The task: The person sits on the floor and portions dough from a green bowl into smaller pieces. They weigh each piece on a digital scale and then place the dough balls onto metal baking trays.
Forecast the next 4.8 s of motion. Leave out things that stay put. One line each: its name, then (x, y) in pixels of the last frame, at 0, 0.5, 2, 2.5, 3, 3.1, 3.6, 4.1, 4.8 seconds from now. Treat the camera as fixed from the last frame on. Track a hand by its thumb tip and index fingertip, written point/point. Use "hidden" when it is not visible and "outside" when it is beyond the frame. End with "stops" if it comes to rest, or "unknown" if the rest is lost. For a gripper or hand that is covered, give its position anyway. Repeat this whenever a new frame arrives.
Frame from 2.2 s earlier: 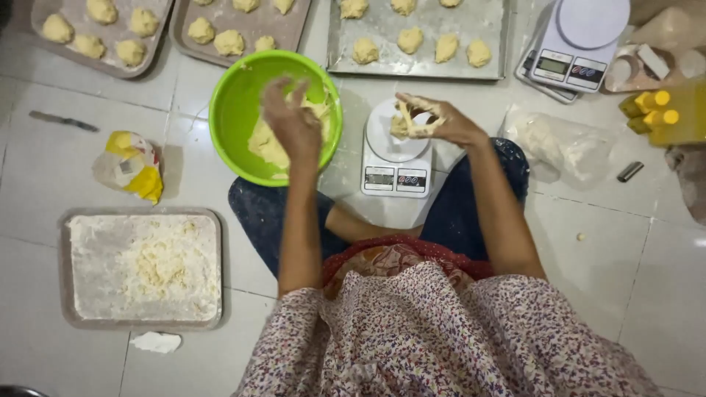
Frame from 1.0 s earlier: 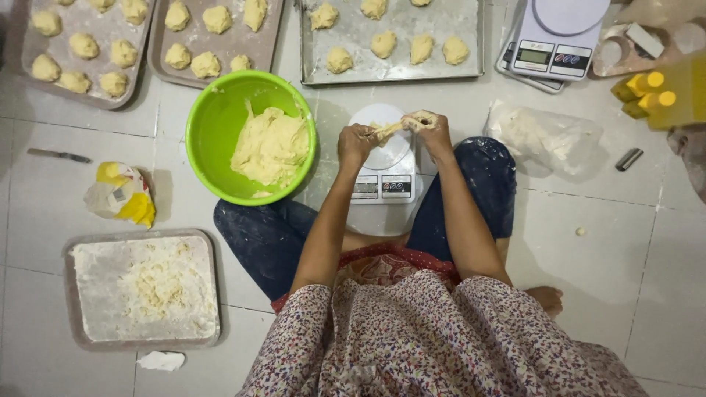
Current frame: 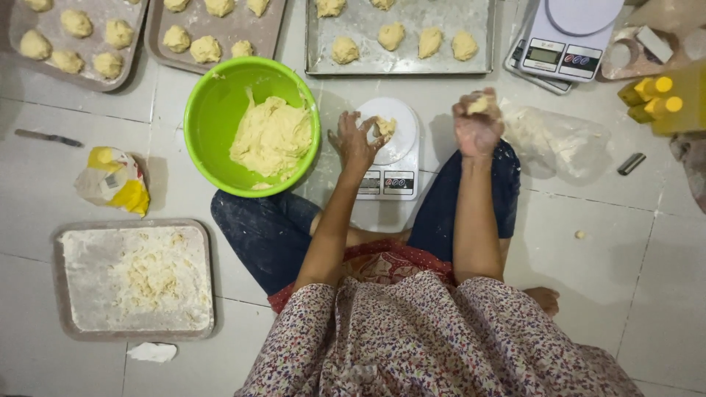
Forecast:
left hand: (383, 140)/(375, 123) (383, 144)/(378, 120) (334, 170)/(337, 165) (334, 169)/(335, 164) (355, 185)/(344, 158) (356, 183)/(344, 145) (296, 157)/(292, 141) (277, 147)/(277, 146) (280, 149)/(268, 139)
right hand: (495, 107)/(489, 85) (396, 135)/(399, 134) (437, 110)/(429, 101) (439, 112)/(434, 101) (389, 161)/(374, 123) (357, 177)/(339, 136) (298, 168)/(268, 105) (287, 178)/(267, 112) (349, 141)/(350, 99)

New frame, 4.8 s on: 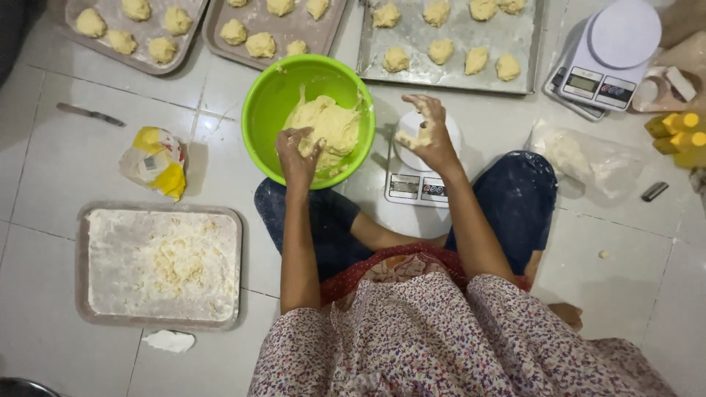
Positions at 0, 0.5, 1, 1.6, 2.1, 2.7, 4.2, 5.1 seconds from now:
pale yellow dough piece: (424, 135) (428, 137) (428, 130) (445, 52) outside stops
left hand: (319, 142)/(309, 132) (303, 141)/(301, 141) (301, 139)/(300, 139) (300, 141)/(294, 138) (301, 144)/(299, 142) (303, 147)/(299, 142) (299, 130)/(293, 122) (313, 123)/(312, 120)
right hand: (395, 138)/(402, 98) (429, 159)/(443, 138) (430, 143)/(438, 126) (450, 71)/(450, 50) outside outside (337, 146)/(322, 106) (327, 115)/(330, 87)

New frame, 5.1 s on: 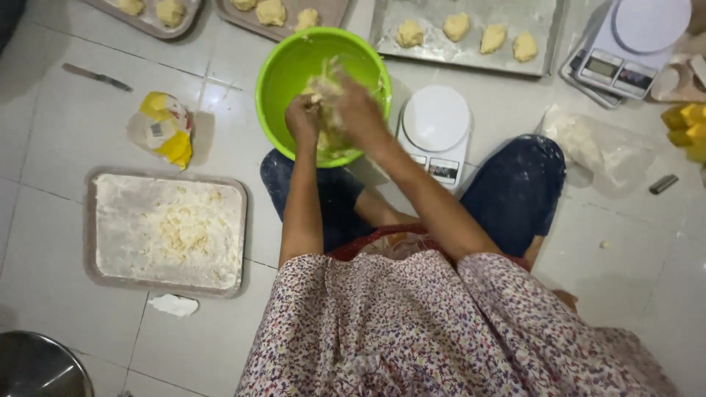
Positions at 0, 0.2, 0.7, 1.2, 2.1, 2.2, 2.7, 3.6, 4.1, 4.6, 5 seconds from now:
pale yellow dough piece: hidden hidden (333, 87) (332, 85) outside outside (438, 81) (440, 111) (450, 107) (450, 110) (444, 111)
left hand: (317, 102)/(315, 99) (321, 98)/(318, 99) (304, 110)/(250, 75) (320, 76)/(293, 88) (335, 107)/(315, 94) (338, 116)/(318, 84) (400, 95)/(397, 57) (410, 123)/(411, 115) (426, 127)/(421, 112) (439, 116)/(432, 107) (411, 82)/(424, 82)
right hand: (329, 93)/(334, 63) (362, 86)/(342, 54) (341, 101)/(339, 88) (335, 93)/(336, 65) (395, 12)/outside outside (420, 128)/(420, 38) (468, 109)/(475, 93) (475, 94)/(478, 83) (459, 124)/(452, 113) (463, 126)/(453, 118)

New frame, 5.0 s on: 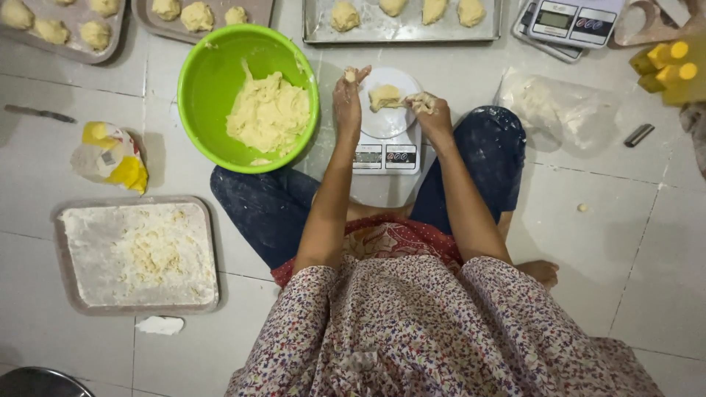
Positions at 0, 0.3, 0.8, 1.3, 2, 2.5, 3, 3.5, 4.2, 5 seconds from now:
left hand: (349, 72)/(367, 68) (341, 91)/(355, 90) (250, 117)/(263, 116) (379, 138)/(374, 116) (394, 123)/(398, 113) (387, 112)/(390, 92) (388, 120)/(387, 91) (366, 91)/(362, 82) (349, 142)/(349, 136) (348, 147)/(349, 140)
right hand: (417, 106)/(405, 99) (438, 97)/(437, 85) (456, 101)/(455, 97) (385, 128)/(403, 92) (390, 122)/(411, 77) (418, 120)/(430, 79) (408, 122)/(406, 89) (417, 118)/(416, 90) (420, 108)/(410, 99) (421, 102)/(415, 97)

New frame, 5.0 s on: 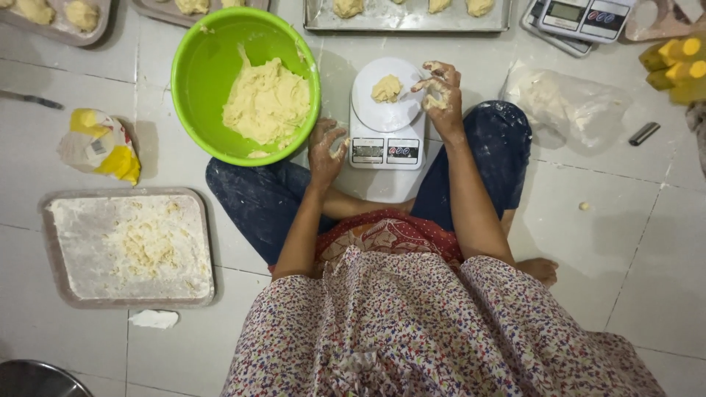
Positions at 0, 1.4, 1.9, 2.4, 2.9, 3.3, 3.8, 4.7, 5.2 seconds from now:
pale yellow dough piece: (386, 89) (388, 86) (405, 40) outside outside outside outside outside outside
left hand: (343, 139)/(344, 131) (344, 136)/(343, 126) (351, 141)/(350, 129) (345, 142)/(346, 130) (347, 145)/(349, 136) (348, 145)/(350, 135) (349, 145)/(350, 135) (353, 143)/(356, 133) (366, 143)/(366, 127)
right hand: (419, 93)/(413, 88) (391, 97)/(398, 81) (404, 57)/(412, 39) outside outside outside outside outside outside

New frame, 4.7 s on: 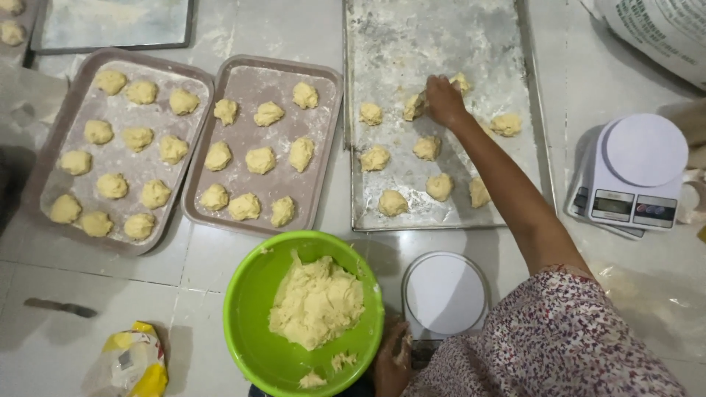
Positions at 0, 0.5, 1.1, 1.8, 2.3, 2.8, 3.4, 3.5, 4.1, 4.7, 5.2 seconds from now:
pale yellow dough piece: (414, 106) (400, 130) (400, 130) (400, 130) (400, 130) (400, 130) (400, 130) (400, 130) (400, 130) hidden hidden
pale yellow dough piece: hidden hidden hidden hidden hidden (298, 265) (295, 270) (295, 279) (391, 291) (420, 276) (436, 269)
left hand: (408, 338)/(409, 325) (426, 345)/(424, 328) (285, 320)/(263, 307) (301, 283)/(288, 273) (292, 280)/(287, 278) (286, 333)/(257, 300) (289, 263)/(277, 254) (301, 256)/(276, 249) (300, 306)/(288, 266) (410, 286)/(398, 270) (407, 284)/(404, 272)
right hand: (433, 107)/(428, 94) (418, 84)/(400, 76) (301, 284)/(289, 250) (288, 327)/(276, 307) (316, 311)/(304, 248) (303, 276)/(300, 245) (304, 283)/(295, 258) (299, 300)/(289, 269) (375, 328)/(366, 243) (429, 318)/(428, 236) (469, 274)/(453, 261)

